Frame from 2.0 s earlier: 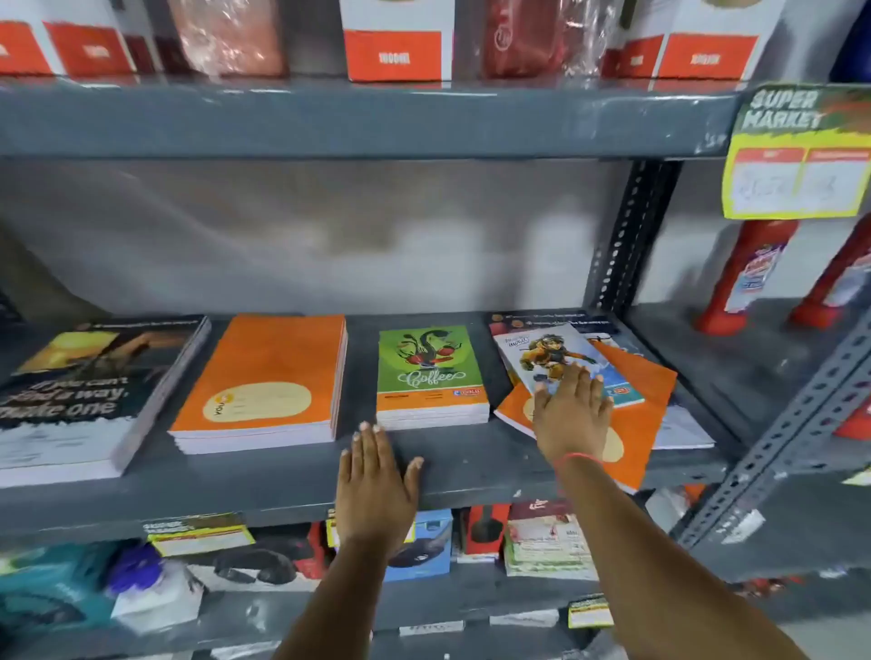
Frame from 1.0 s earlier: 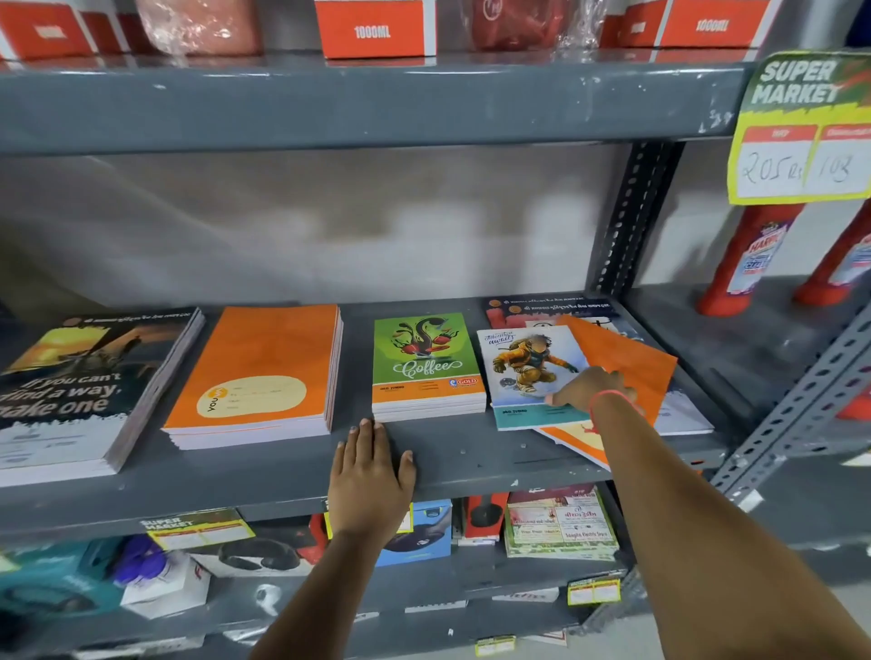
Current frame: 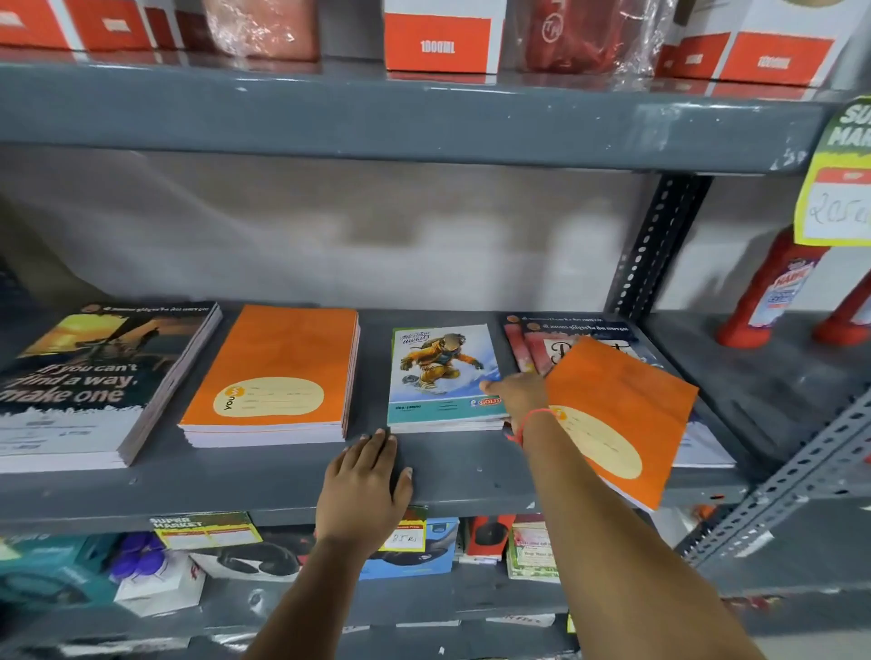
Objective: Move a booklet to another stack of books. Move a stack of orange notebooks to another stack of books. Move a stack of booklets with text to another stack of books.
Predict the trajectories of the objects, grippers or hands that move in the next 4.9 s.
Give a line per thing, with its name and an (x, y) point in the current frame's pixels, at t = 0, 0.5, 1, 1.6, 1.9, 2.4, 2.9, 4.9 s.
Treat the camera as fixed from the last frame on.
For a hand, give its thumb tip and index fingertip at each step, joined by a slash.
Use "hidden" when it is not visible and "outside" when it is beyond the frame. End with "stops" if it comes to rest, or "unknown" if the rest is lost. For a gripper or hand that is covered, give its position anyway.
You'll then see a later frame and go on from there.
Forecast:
orange notebooks: (612, 415) (627, 417) (632, 420) (556, 344) (364, 343) (271, 373) stops
"Present is a gift" booklets: (599, 340) (599, 340) (599, 340) (599, 340) (599, 340) (599, 340) (599, 340) (219, 327)
left hand: (404, 459)/(390, 473) (483, 461)/(481, 467) (537, 401)/(529, 396) (466, 348)/(467, 345) (275, 359)/(282, 362) (184, 408)/(189, 404) (324, 364)/(338, 349) (42, 374)/(71, 362)
right hand: (476, 385)/(490, 394) (577, 414)/(588, 399) (655, 481)/(663, 487) (608, 405)/(613, 401) (426, 380)/(439, 380) (335, 409)/(330, 419) (467, 363)/(475, 356) (245, 380)/(244, 376)

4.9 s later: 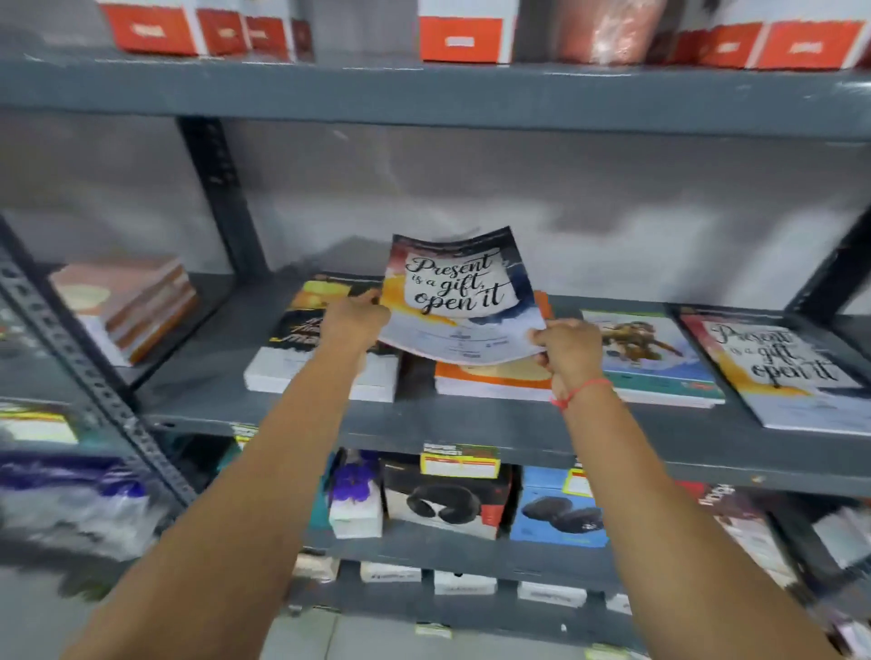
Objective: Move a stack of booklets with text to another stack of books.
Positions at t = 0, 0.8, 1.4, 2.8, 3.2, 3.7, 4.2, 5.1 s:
"Present is a gift" booklets: (460, 295) (360, 331) (333, 323) (333, 323) (333, 323) (333, 323) (333, 323) hidden
"Present is a gift" booklets: (780, 367) (780, 367) (780, 367) (817, 372) (817, 376) (845, 356) (597, 288) (329, 325)
left hand: (388, 316)/(389, 310) (246, 354)/(258, 362) (373, 299)/(375, 301) (767, 421)/(779, 421) (753, 414)/(747, 407) (769, 385)/(777, 376) (527, 333)/(527, 328) (248, 371)/(247, 377)
right hand: (522, 336)/(541, 330) (381, 374)/(389, 372) (485, 320)/(495, 323) outside outside outside (664, 337)/(683, 330) (380, 370)/(385, 372)

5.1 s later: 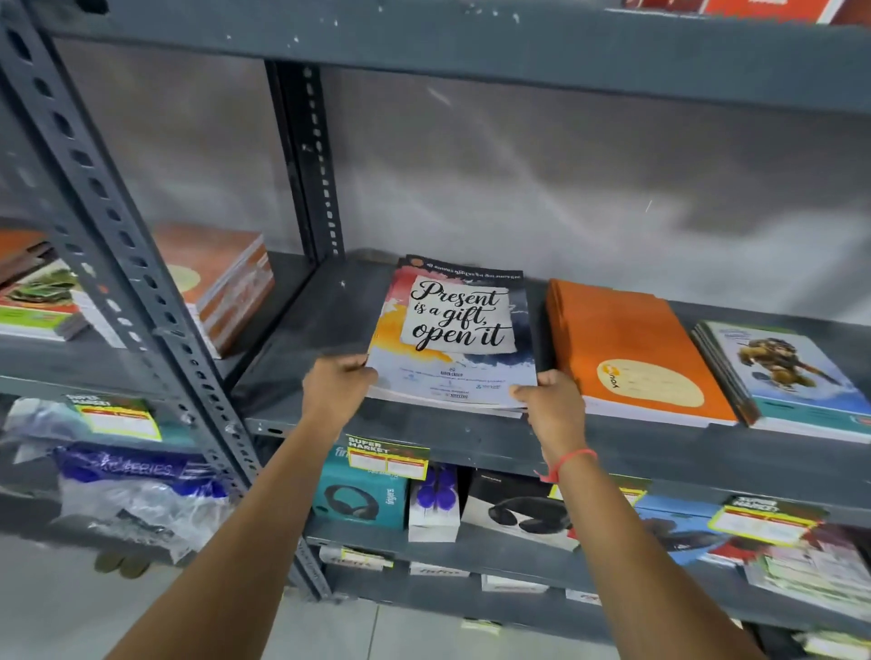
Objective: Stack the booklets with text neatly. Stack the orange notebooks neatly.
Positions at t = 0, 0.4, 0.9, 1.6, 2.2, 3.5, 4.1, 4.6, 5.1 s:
left hand: (372, 380)/(374, 389) (361, 332)/(386, 344) (380, 366)/(363, 336) (369, 395)/(368, 372) (374, 385)/(366, 353) (368, 380)/(364, 355) (382, 357)/(366, 340) (598, 387)/(569, 364) (588, 406)/(569, 381)
right hand: (512, 384)/(518, 387) (542, 344)/(540, 351) (507, 381)/(531, 350) (509, 410)/(525, 366) (508, 401)/(524, 363) (515, 398)/(525, 367) (564, 406)/(563, 373) (728, 392)/(720, 377) (714, 416)/(715, 384)

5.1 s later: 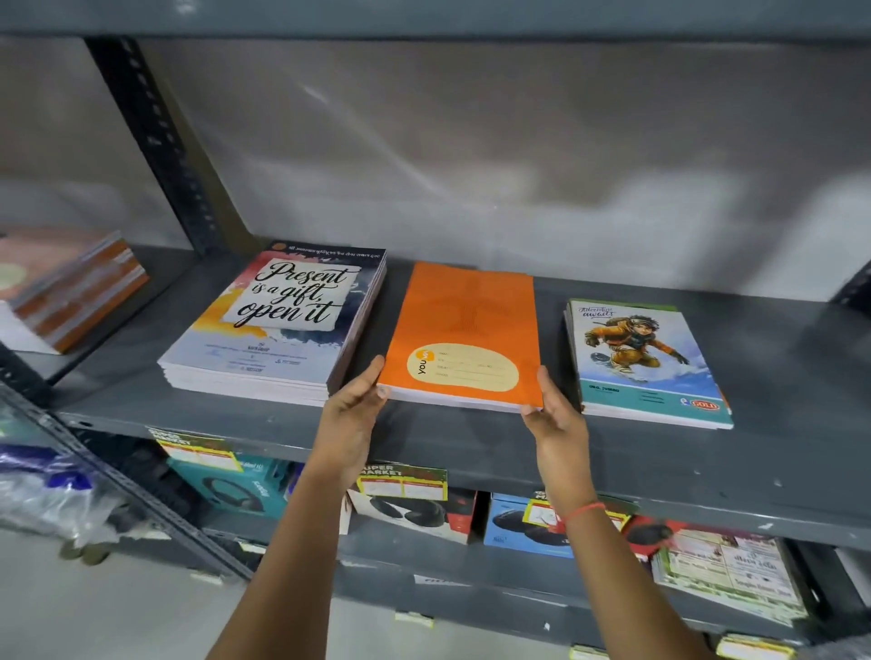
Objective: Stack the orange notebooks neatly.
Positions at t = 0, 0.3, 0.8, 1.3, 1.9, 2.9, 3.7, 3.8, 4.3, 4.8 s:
left hand: (383, 393)/(382, 367) (389, 386)/(384, 358) (391, 376)/(384, 352) (390, 376)/(385, 354) (386, 383)/(384, 359) (385, 382)/(379, 353) (380, 383)/(378, 352) (379, 383)/(377, 353) (389, 381)/(379, 359) (388, 372)/(381, 359)

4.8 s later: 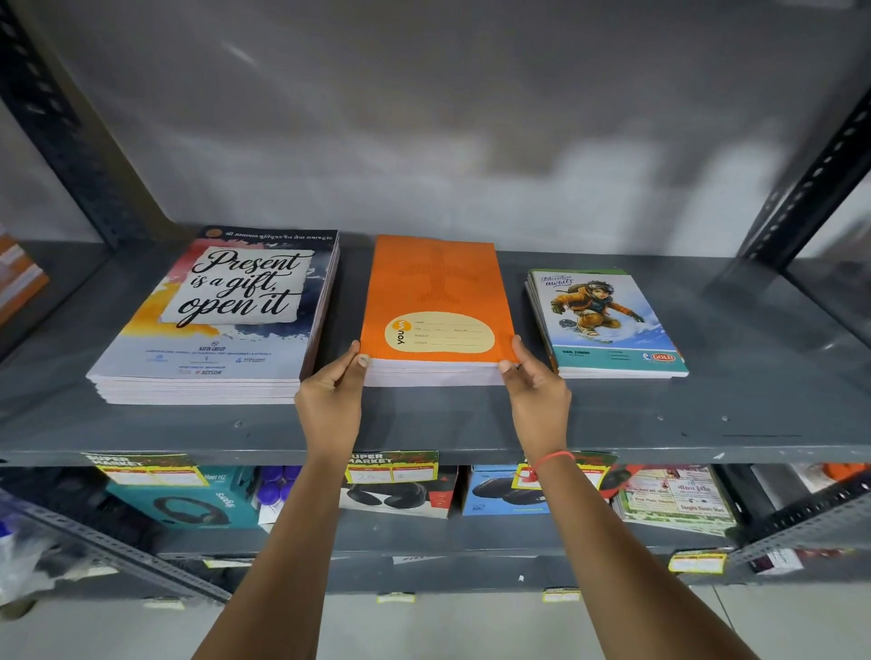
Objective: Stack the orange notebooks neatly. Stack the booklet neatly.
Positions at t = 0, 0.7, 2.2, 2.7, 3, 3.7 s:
orange notebooks: (437, 299) (441, 298) (459, 301) stops
left hand: (367, 358)/(355, 346) (367, 364)/(354, 347) (586, 364)/(558, 335) (580, 368)/(561, 338) (571, 366)/(555, 347) (566, 361)/(553, 350)
right hand: (503, 357)/(514, 335) (507, 358)/(515, 336) (685, 354)/(671, 337) (682, 369)/(673, 338) stops

